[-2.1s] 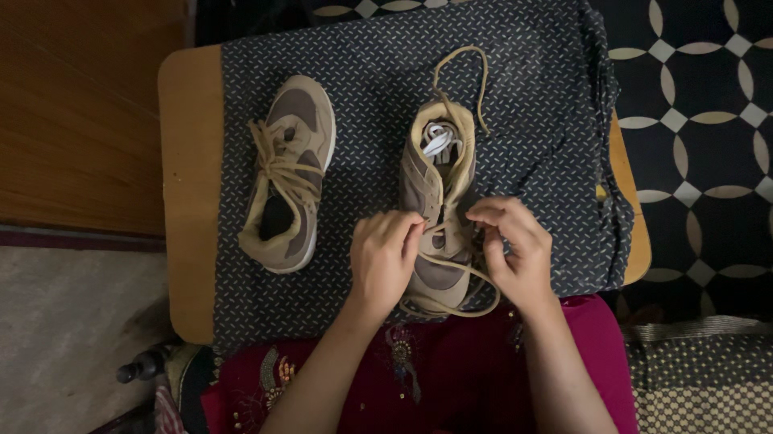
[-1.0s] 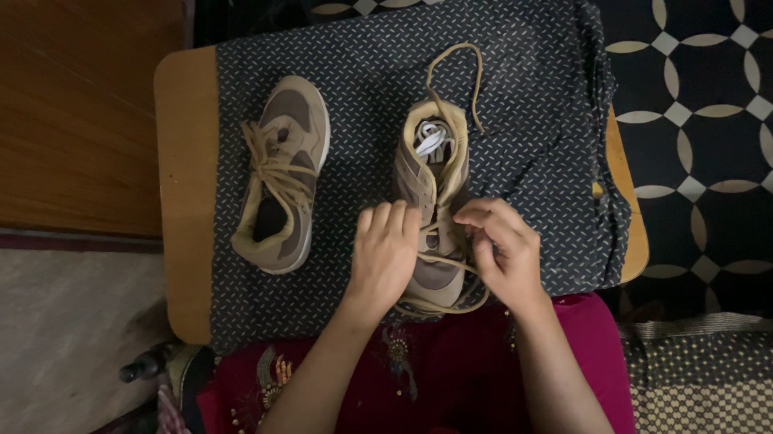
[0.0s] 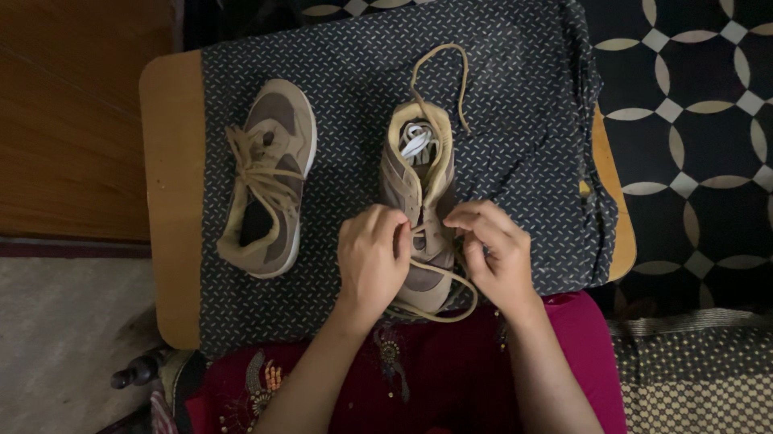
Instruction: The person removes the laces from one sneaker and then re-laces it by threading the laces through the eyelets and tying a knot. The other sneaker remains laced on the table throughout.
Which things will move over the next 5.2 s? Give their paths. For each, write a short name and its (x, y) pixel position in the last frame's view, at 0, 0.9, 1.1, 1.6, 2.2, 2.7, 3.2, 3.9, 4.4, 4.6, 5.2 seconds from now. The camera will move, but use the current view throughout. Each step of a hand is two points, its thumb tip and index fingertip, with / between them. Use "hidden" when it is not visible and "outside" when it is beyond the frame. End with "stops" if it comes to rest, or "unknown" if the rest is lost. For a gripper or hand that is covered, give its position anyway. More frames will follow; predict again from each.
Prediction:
beige and grey sneaker: (419, 207) (417, 209) (416, 208) (417, 211) (417, 214) (423, 215) (425, 214) (411, 222) (426, 220) stops
tan shoelace: (430, 266) (423, 262) (422, 262) (421, 260) (426, 262) (422, 238) (429, 197) (458, 142) (426, 229) (430, 226) (438, 183)
left hand: (407, 225)/(402, 223) (418, 215)/(395, 207) (403, 215)/(391, 217) (396, 213)/(393, 211) (397, 213)/(391, 210) (402, 217)/(394, 219) (412, 220)/(402, 215) (427, 267)/(438, 192) (392, 205)/(412, 169) (400, 209)/(420, 183) (420, 209)/(422, 178)
right hand: (475, 232)/(453, 221) (444, 236)/(422, 200) (441, 228)/(426, 196) (422, 214)/(412, 207) (413, 224)/(408, 218) (439, 179)/(432, 174) (529, 11)/outside (516, 149)/(515, 151) (421, 169)/(430, 149) (441, 216)/(438, 179) (466, 125)/(478, 127)

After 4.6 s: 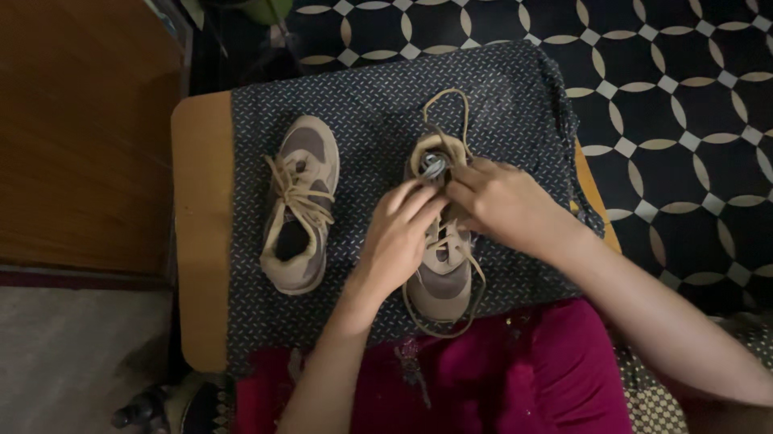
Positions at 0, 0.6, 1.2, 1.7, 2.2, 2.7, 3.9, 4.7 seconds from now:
tan shoelace: (444, 236) (450, 199) (446, 233) (445, 239) (444, 242) (451, 244) (466, 177) (443, 197)
left hand: (421, 220)/(439, 196) (437, 221)/(439, 193) (420, 218)/(412, 205) (414, 302)/(405, 299) (426, 297)/(423, 303) (437, 289)/(444, 286) (437, 265)/(407, 261) (421, 214)/(431, 192)
right hand: (459, 224)/(456, 191) (476, 147)/(486, 149) (473, 200)/(507, 152) (473, 304)/(472, 300) (477, 313)/(474, 304) (492, 175)/(477, 162) outside (450, 196)/(443, 198)

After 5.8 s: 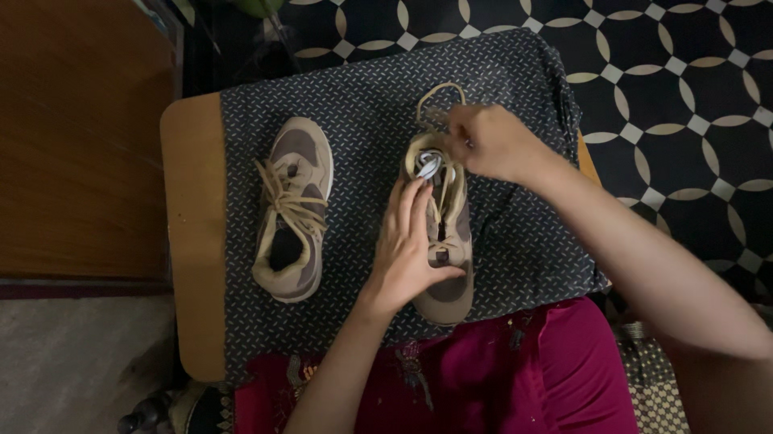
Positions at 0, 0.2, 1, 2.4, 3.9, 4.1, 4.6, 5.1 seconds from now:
beige and grey sneaker: (438, 229) (436, 230) (440, 227) (442, 228) (440, 238) (443, 248) (442, 255) (446, 261)
tan shoelace: (444, 187) (445, 188) (447, 173) (427, 159) (435, 148) (435, 148) (435, 148) (432, 164)
left hand: (464, 276)/(426, 185) (488, 258)/(435, 196) (470, 251)/(431, 194) (473, 249)/(434, 191) (419, 234)/(400, 209) (428, 243)/(406, 217) (422, 238)/(393, 208) (463, 252)/(413, 211)
right hand: (447, 145)/(463, 141) (443, 167)/(469, 163) (451, 101)/(452, 103) (457, 145)/(458, 139) (464, 214)/(465, 185) (464, 227)/(467, 198) (467, 216)/(471, 193) (447, 188)/(445, 184)

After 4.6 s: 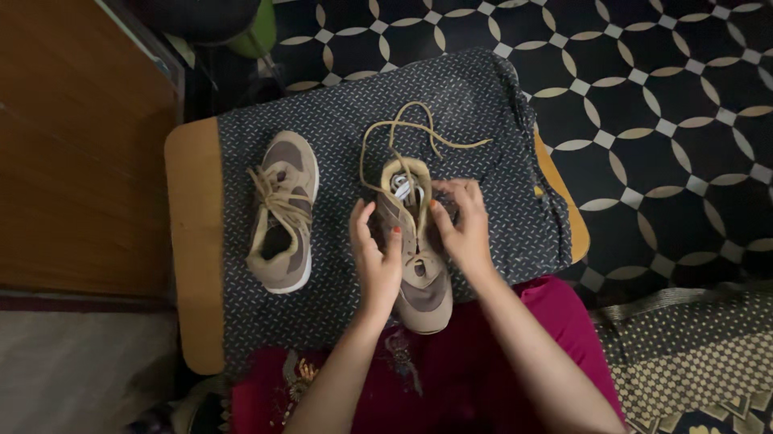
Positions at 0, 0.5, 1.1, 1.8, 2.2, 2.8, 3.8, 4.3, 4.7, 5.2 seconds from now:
tan shoelace: (401, 154) (403, 165) (413, 163) (427, 169) (425, 193) (407, 196) (408, 195) (422, 199) (431, 220) (419, 218)
left hand: (397, 229)/(370, 204) (433, 239)/(386, 204) (444, 251)/(392, 208) (392, 212)/(394, 210) (386, 207)/(387, 202) (384, 224)/(385, 209) (415, 251)/(415, 251) (424, 237)/(396, 206) (392, 235)/(412, 205) (407, 234)/(397, 227)
right hand: (436, 208)/(438, 187) (417, 184)/(415, 181) (419, 175)/(417, 174) (515, 87)/(512, 96) (527, 149)/(521, 159) (451, 208)/(450, 199) (399, 291)/(391, 280) (646, 178)/(616, 188) (521, 186)/(512, 178) (425, 230)/(413, 230)

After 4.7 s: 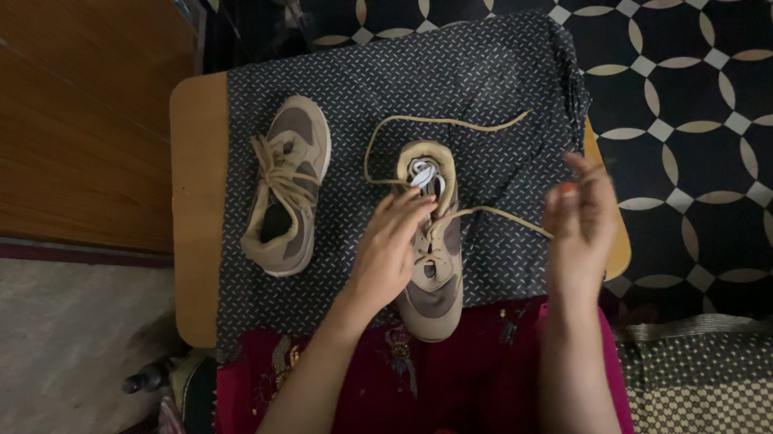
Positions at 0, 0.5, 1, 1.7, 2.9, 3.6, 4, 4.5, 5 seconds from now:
tan shoelace: (452, 215) (439, 209) (432, 219) (431, 222) (426, 222) (413, 238) (377, 239) (414, 231) (418, 231)
left hand: (406, 227)/(433, 196) (423, 227)/(412, 218) (397, 226)/(389, 222) (395, 230)/(391, 226) (412, 249)/(402, 239) (376, 273)/(373, 272) (73, 301)/(98, 313) (394, 234)/(389, 221) (402, 241)/(395, 240)
right hand: (565, 188)/(555, 178) (444, 224)/(430, 222) (429, 232)/(421, 218) (430, 238)/(427, 228) (425, 240)/(419, 231) (437, 223)/(432, 218) (446, 217)/(434, 218) (465, 225)/(462, 213) (456, 239)/(457, 237)

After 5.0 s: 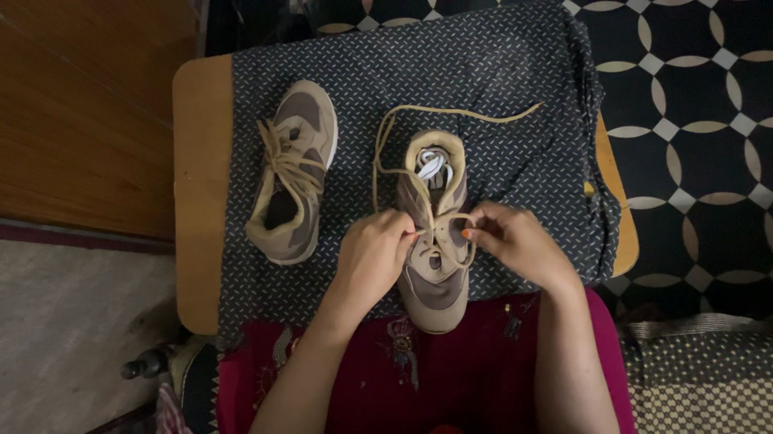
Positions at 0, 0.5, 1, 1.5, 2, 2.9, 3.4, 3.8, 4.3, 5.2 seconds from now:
tan shoelace: (429, 224) (386, 215) (366, 223) (366, 228) (394, 211) (407, 231) (406, 231) (401, 234) (401, 175) (404, 230)
left hand: (413, 234)/(405, 234) (341, 203)/(347, 199) (197, 203)/(206, 201) (145, 215)/(154, 205) (418, 241)/(411, 233) (408, 230)/(401, 230) (402, 222)/(393, 211) (390, 199)/(380, 157) (419, 213)/(393, 166) (378, 282)/(398, 262)
right hand: (467, 234)/(468, 231) (460, 200)/(436, 187) (469, 213)/(446, 191) (462, 213)/(443, 199) (459, 213)/(443, 199) (424, 224)/(436, 209) (448, 209)/(447, 212) (446, 215)/(446, 213) (444, 217)/(446, 214) (450, 232)/(445, 223)

